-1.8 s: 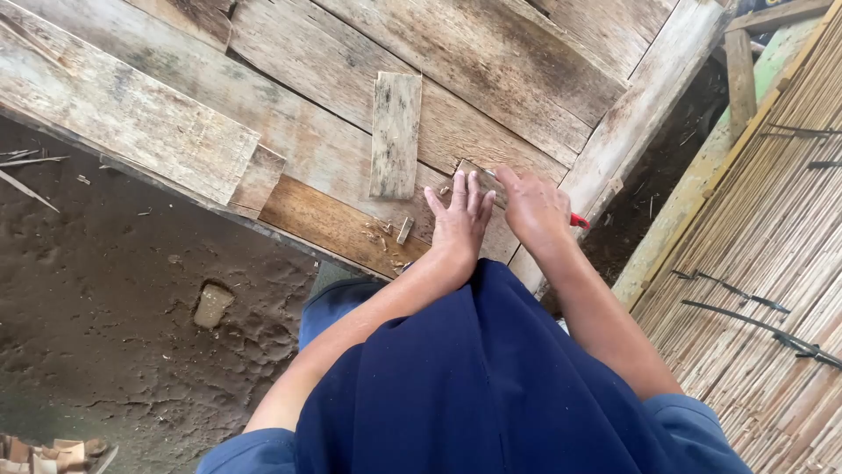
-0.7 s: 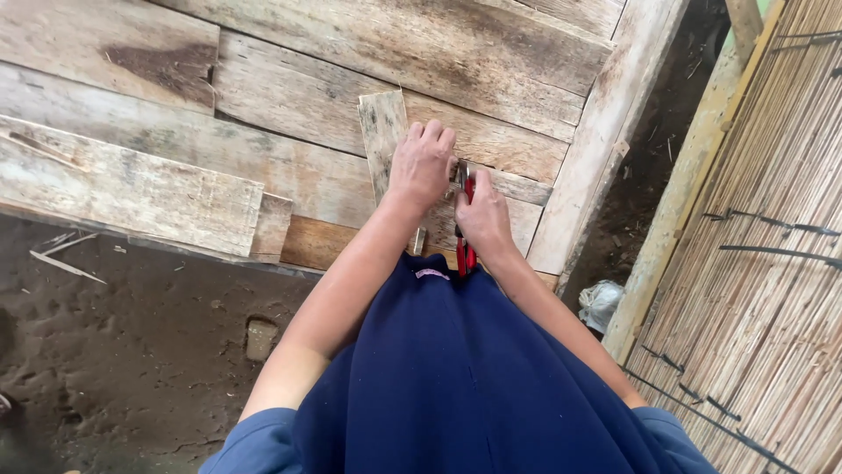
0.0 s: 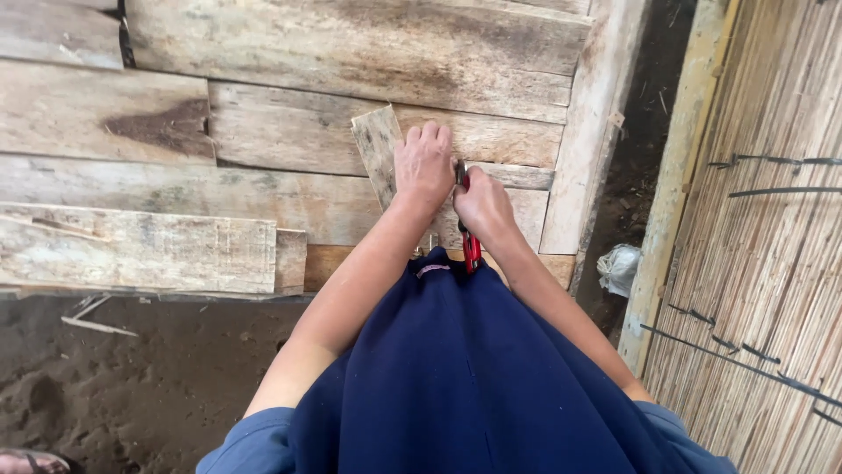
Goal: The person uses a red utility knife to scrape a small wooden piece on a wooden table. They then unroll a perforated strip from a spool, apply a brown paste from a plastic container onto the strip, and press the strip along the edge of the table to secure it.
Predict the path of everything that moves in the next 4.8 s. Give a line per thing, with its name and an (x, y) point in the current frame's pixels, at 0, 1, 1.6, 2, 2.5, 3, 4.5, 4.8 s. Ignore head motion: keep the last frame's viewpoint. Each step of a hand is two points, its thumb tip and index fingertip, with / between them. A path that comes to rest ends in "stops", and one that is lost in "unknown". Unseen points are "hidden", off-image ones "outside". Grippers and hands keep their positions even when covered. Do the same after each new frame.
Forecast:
red utility knife: (467, 221) (568, 195) (565, 194) (560, 192) (574, 196) (552, 198) (435, 212) (434, 207)
short rectangular veneer piece: (379, 151) (379, 151) (379, 151) (379, 151) (379, 151) (379, 151) (399, 156) (387, 160)
left hand: (452, 162)/(444, 144) (478, 197)/(483, 162) (485, 200)/(487, 164) (484, 197)/(489, 164) (484, 199)/(479, 163) (484, 206)/(475, 166) (393, 180)/(376, 170) (312, 218)/(300, 208)
right hand: (459, 187)/(465, 187) (544, 199)/(559, 184) (542, 194)/(557, 179) (540, 193)/(549, 175) (552, 196)/(561, 181) (534, 198)/(541, 175) (417, 199)/(428, 183) (413, 187)/(420, 174)

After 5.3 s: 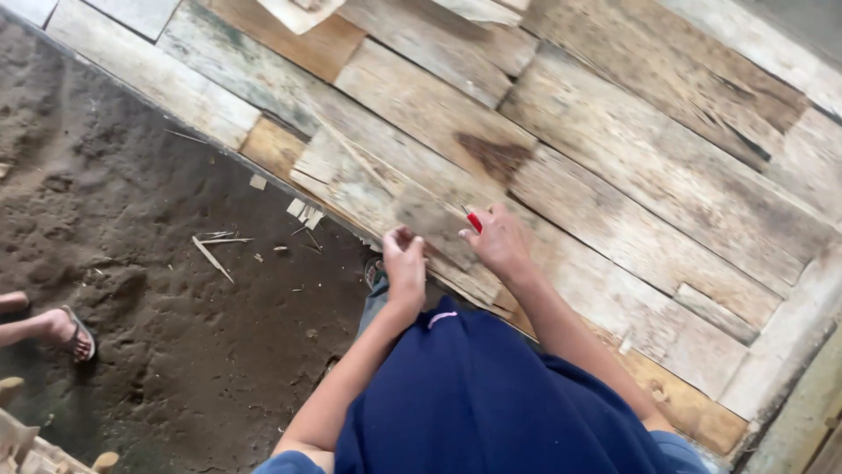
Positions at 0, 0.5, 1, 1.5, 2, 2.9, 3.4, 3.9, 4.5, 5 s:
red utility knife: (475, 222) (459, 205) (439, 220) (443, 206) (410, 121) (238, 15) outside stops
short rectangular veneer piece: (432, 219) (429, 217) (410, 223) (414, 218) (376, 135) outside outside outside outside outside
stack of medium veneer sheets: (388, 211) (394, 210) (392, 211) (389, 206) (335, 105) outside outside outside outside outside
bundle of long veneer sheets: (395, 11) (395, 11) (395, 11) (395, 11) (395, 11) (395, 11) (395, 11) outside outside outside
left hand: (420, 239)/(407, 227) (423, 249)/(427, 246) (406, 257)/(405, 266) (401, 250)/(399, 264) (362, 151)/(370, 144) outside outside outside outside outside
right hand: (463, 233)/(474, 226) (438, 230)/(457, 213) (431, 235)/(443, 225) (429, 224)/(444, 209) (397, 140)/(410, 144) (228, 34)/(232, 23) outside outside outside outside

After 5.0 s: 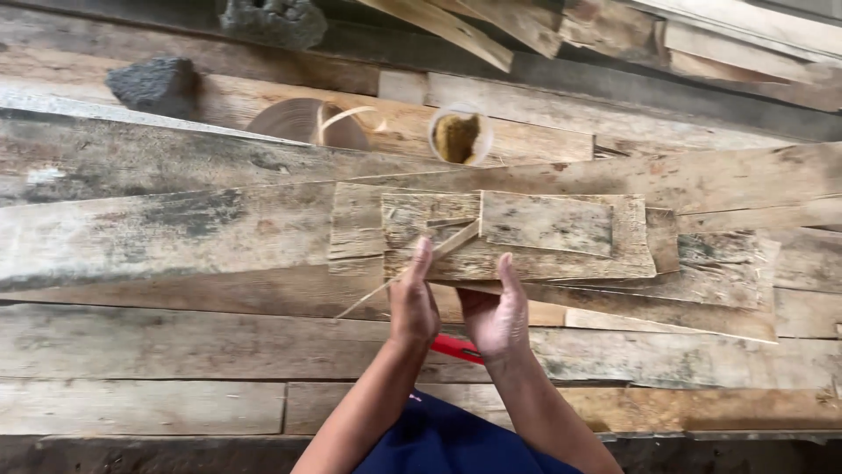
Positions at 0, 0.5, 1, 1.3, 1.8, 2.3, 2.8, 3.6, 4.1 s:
short rectangular veneer piece: (546, 222) (705, 220) (776, 160) (819, 145) (808, 57) (772, 35) (762, 32) stops
stack of medium veneer sheets: (500, 244) (664, 243) (742, 177) (783, 152) (769, 72) (737, 37) stops
bundle of long veneer sheets: (395, 237) (545, 224) (607, 153) (660, 113) (681, 28) (664, 4) outside stops
left hand: (437, 234)/(431, 232) (458, 240)/(466, 233) (546, 171)/(547, 170) (622, 125)/(621, 126) (629, 31)/(625, 40) (630, 15)/(617, 27) (666, 22)/(652, 31) (643, 329)/(638, 321) (505, 329)/(508, 317)
right hand: (502, 244)/(476, 240) (680, 250)/(664, 244) (754, 180)/(733, 179) (792, 158)/(781, 149) (786, 66)/(775, 71) (753, 42)/(733, 52) (750, 47)/(742, 49) (665, 309)/(665, 298) (520, 345)/(519, 335)

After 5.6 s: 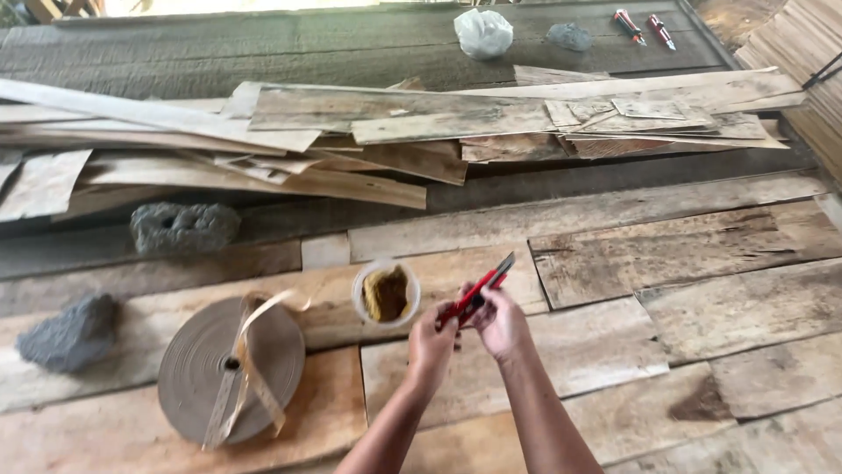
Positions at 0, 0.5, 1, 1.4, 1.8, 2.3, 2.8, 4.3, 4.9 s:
red utility knife: (476, 292) (482, 188) stops
plastic cup with brown contents: (385, 292) (385, 292) (385, 292) (386, 288) (377, 348) outside outside stops
large brown tape roll: (232, 370) (232, 370) (232, 370) (232, 370) (232, 370) (232, 370) (241, 352) (165, 391) (155, 430)
perforated paper tape strip: (250, 358) (250, 358) (250, 358) (250, 358) (250, 358) (250, 358) (250, 358) outside outside
left hand: (454, 322)/(455, 302) (459, 199)/(454, 185) (462, 228)/(469, 210) (407, 389)/(415, 378) (354, 409)/(344, 385) outside outside (109, 441)/(107, 424) outside
right hand: (483, 289)/(477, 284) (483, 194)/(493, 196) (471, 212)/(476, 210) (415, 276)/(416, 270) (409, 338)/(410, 323) outside (245, 414)/(275, 380) outside outside

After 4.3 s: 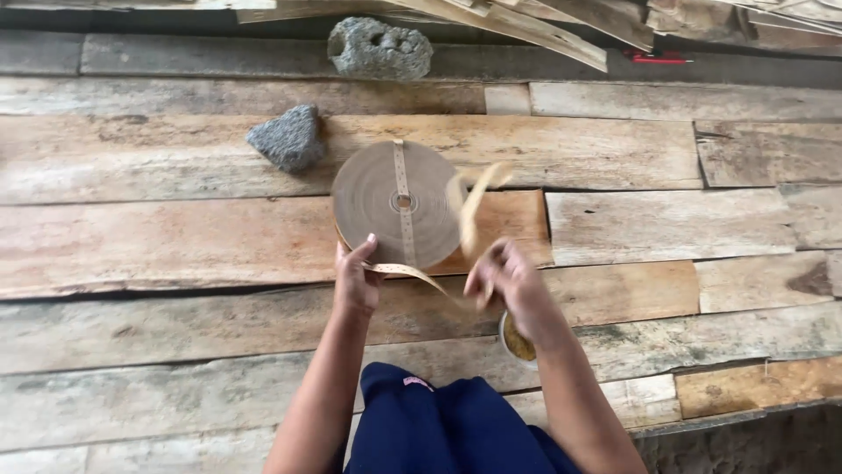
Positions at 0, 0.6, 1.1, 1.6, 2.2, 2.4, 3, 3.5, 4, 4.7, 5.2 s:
large brown tape roll: (401, 204) (403, 231) stops
perforated paper tape strip: (454, 270) (357, 324) (425, 383) (532, 408) (421, 368) (440, 351) (413, 388) (386, 383) (419, 364) (413, 376) (420, 358)
left hand: (375, 233)/(356, 224) (310, 252)/(323, 228) (432, 390)/(451, 319) (467, 346)/(455, 371) (507, 472)/(482, 473) (434, 352)/(437, 347) (462, 348)/(466, 349) (445, 436)/(489, 452) (426, 253)/(435, 237) (434, 314)/(453, 294) (415, 244)/(440, 239)
right hand: (479, 261)/(485, 261) (439, 369)/(443, 356) (505, 354)/(489, 333) (763, 446)/(750, 431) (372, 254)/(363, 256) (459, 190)/(436, 191) (484, 437)/(463, 432) (369, 298)/(353, 290) (458, 370)/(426, 351) (456, 353)/(433, 349) (429, 325)/(434, 350)

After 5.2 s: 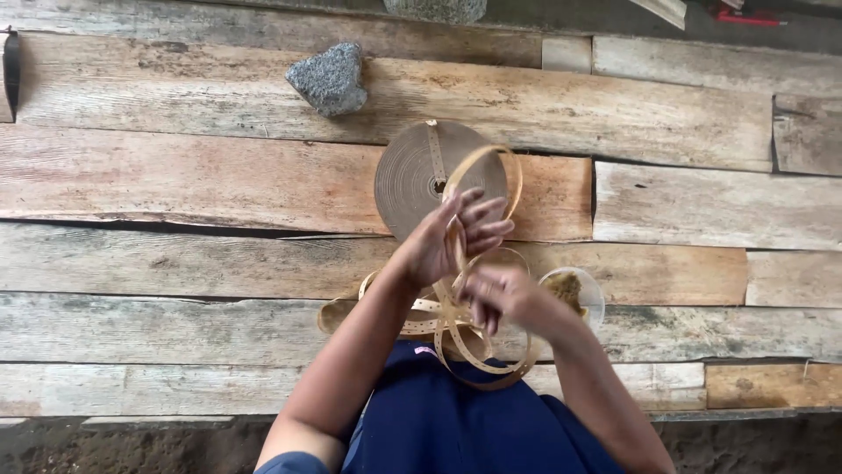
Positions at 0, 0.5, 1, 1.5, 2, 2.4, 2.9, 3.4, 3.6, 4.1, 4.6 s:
plastic cup with brown contents: (571, 298) (571, 298) (571, 298) (571, 298) (571, 298) (560, 301) (605, 306) (798, 381) outside outside outside
perforated paper tape strip: (450, 313) (468, 306) (477, 306) (479, 308) (505, 324) (449, 304) (454, 311) (715, 403) (831, 430) outside outside
left hand: (455, 197)/(483, 195) (474, 297)/(481, 296) (481, 246)/(502, 231) (486, 280)/(481, 260) (490, 242)/(461, 195) (476, 325)/(466, 298) (491, 320)/(487, 320) (745, 391)/(749, 418) outside outside outside
right hand: (465, 280)/(467, 306) (519, 229)/(506, 228) (549, 245)/(546, 228) (497, 260)/(497, 259) (614, 267)/(627, 257) (585, 309)/(585, 302) (633, 318)/(634, 323) (815, 412)/(803, 398) outside outside outside

